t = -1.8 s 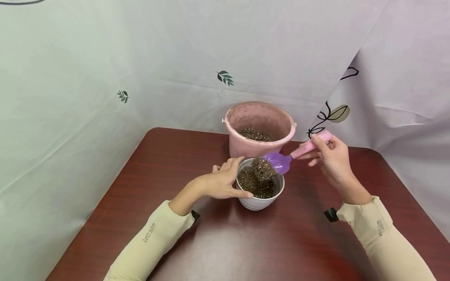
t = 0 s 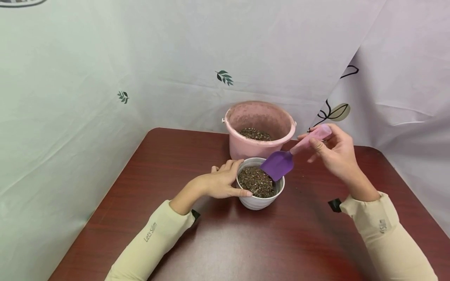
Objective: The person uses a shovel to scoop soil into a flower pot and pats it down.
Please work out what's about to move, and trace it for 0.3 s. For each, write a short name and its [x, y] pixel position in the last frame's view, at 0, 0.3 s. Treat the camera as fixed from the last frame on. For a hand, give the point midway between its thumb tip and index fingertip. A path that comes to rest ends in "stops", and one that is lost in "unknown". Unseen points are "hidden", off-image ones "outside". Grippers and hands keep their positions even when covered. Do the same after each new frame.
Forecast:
right hand: [310, 134] [313, 124]

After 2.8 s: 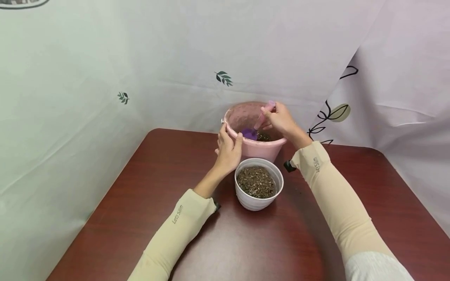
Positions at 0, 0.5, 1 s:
right hand: [260, 111] [262, 108] [267, 105]

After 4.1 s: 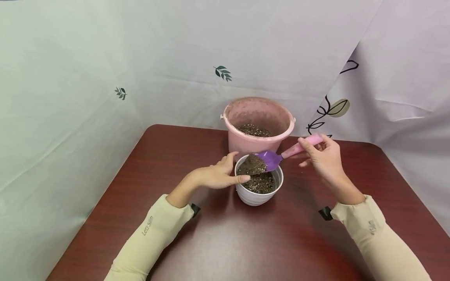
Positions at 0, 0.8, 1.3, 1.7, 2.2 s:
small purple shovel with pink handle: [284, 155] [295, 155] [300, 152] [299, 146] [294, 110]
left hand: [240, 164] [243, 171] [244, 170] [241, 172] [230, 148]
right hand: [300, 140] [309, 140] [311, 138] [318, 132] [317, 95]

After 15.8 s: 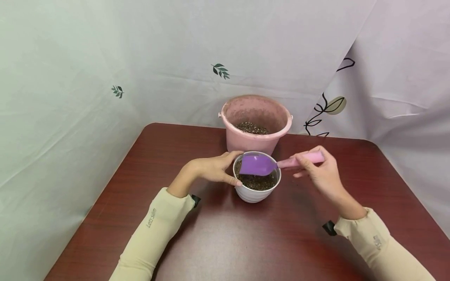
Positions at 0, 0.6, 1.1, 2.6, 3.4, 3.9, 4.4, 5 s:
small purple shovel with pink handle: [280, 164] [276, 175] [276, 178] [276, 174] [284, 175] [280, 174] [283, 174] [285, 171]
left hand: [240, 168] [242, 169] [245, 174] [234, 179] [241, 180] [234, 175] [238, 186] [241, 170]
right hand: [301, 157] [287, 174] [288, 178] [286, 174] [297, 174] [291, 174] [293, 174] [296, 172]

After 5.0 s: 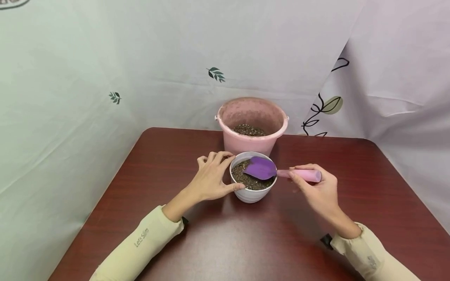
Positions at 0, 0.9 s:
small purple shovel with pink handle: [281, 173] [289, 147]
right hand: [292, 173] [299, 130]

